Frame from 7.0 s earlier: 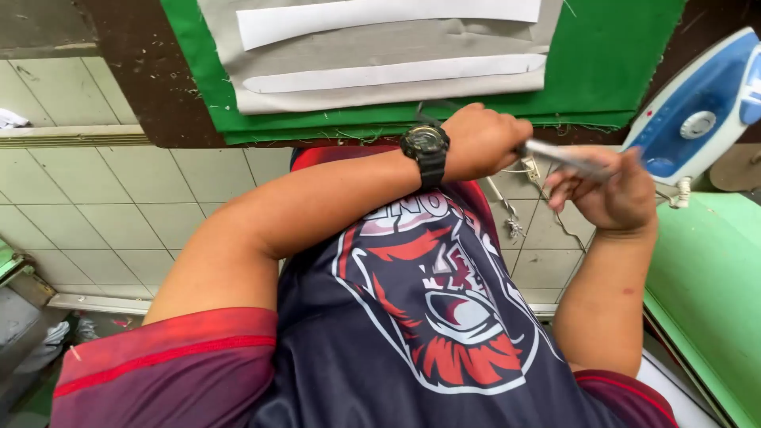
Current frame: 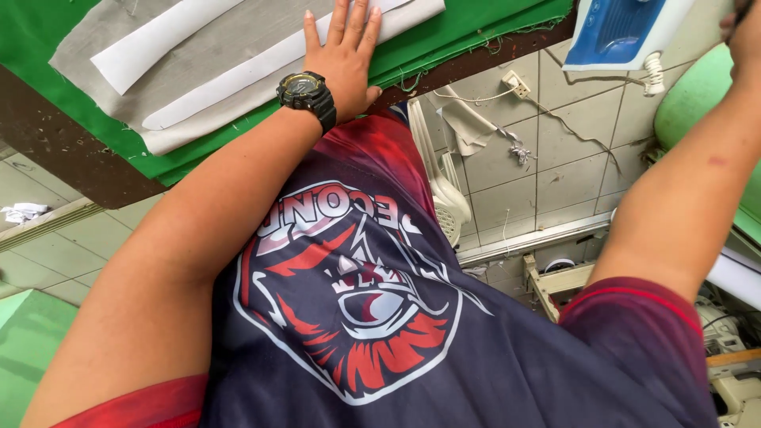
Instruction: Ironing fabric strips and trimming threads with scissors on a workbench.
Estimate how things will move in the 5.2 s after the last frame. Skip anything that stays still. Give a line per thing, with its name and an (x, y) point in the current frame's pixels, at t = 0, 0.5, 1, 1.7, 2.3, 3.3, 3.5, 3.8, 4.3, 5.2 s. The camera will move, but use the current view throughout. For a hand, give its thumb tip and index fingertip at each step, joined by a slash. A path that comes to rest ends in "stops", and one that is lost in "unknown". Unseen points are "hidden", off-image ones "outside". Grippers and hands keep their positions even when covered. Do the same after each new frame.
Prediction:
blue and white iron: (624, 24) (624, 24) (624, 24) (624, 24) (624, 24) (624, 24) (640, 17) (618, 4) outside (465, 7)
left hand: (381, 89)/(378, 9) (276, 86)/(254, 43) (212, 113)/(150, 98) (323, 96)/(279, 31) (406, 66)/outside (406, 71)/(409, 4) stops

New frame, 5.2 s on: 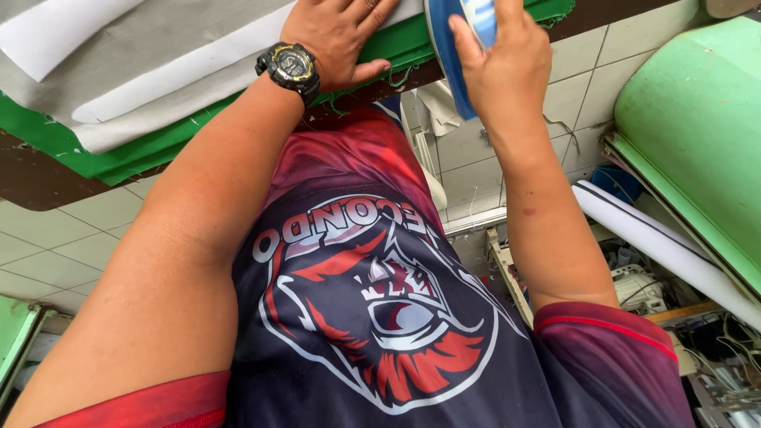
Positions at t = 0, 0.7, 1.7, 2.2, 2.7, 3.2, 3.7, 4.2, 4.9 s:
blue and white iron: (472, 30) (469, 44) (444, 33) (438, 30) (431, 26) (424, 22) (441, 34) (460, 66) (447, 56)
right hand: (455, 19)/(495, 4) (458, 43)/outside outside outside unknown

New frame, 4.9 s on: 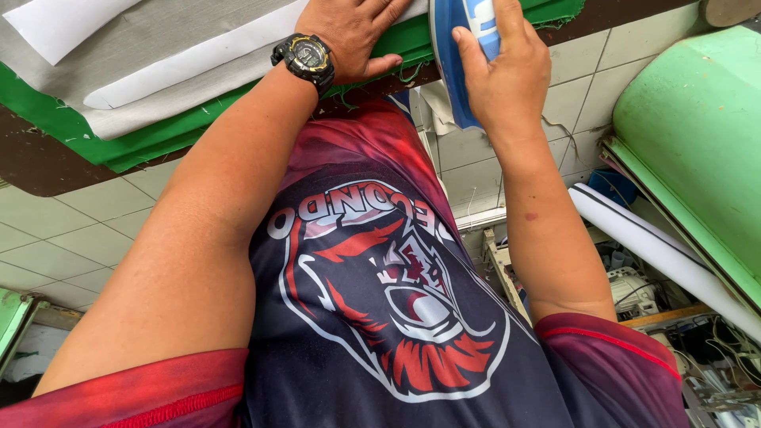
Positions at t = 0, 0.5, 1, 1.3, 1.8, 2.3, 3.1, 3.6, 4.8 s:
blue and white iron: (472, 42) (458, 27) (455, 31) (454, 34) (447, 32) (453, 11) (481, 78) (461, 26) (491, 45)
right hand: (461, 30)/outside outside unknown

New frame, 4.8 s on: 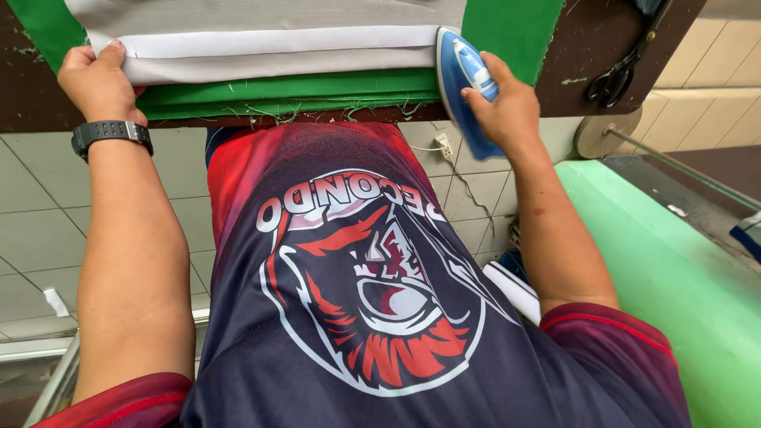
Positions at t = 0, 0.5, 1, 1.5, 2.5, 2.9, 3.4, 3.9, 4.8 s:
blue and white iron: (472, 93) (477, 36) (446, 38) (414, 32) (383, 29) (316, 30) (408, 32) (396, 34) (313, 38)
left hand: (115, 43)/(105, 62) (120, 41)/(113, 60) (124, 43)/(120, 60) (125, 45)/(117, 61) (128, 44)/(117, 61) (124, 50)/(114, 63) (128, 52)/(114, 71) (133, 51)/(122, 68) unknown
right hand: (465, 91)/(482, 55) (446, 64)/(461, 20) (414, 63)/(425, 14) (383, 63)/(391, 12) (344, 64)/(352, 13) (273, 69)/(278, 29) (373, 64)/(382, 16) (362, 68)/(370, 18) (273, 73)/(273, 22)

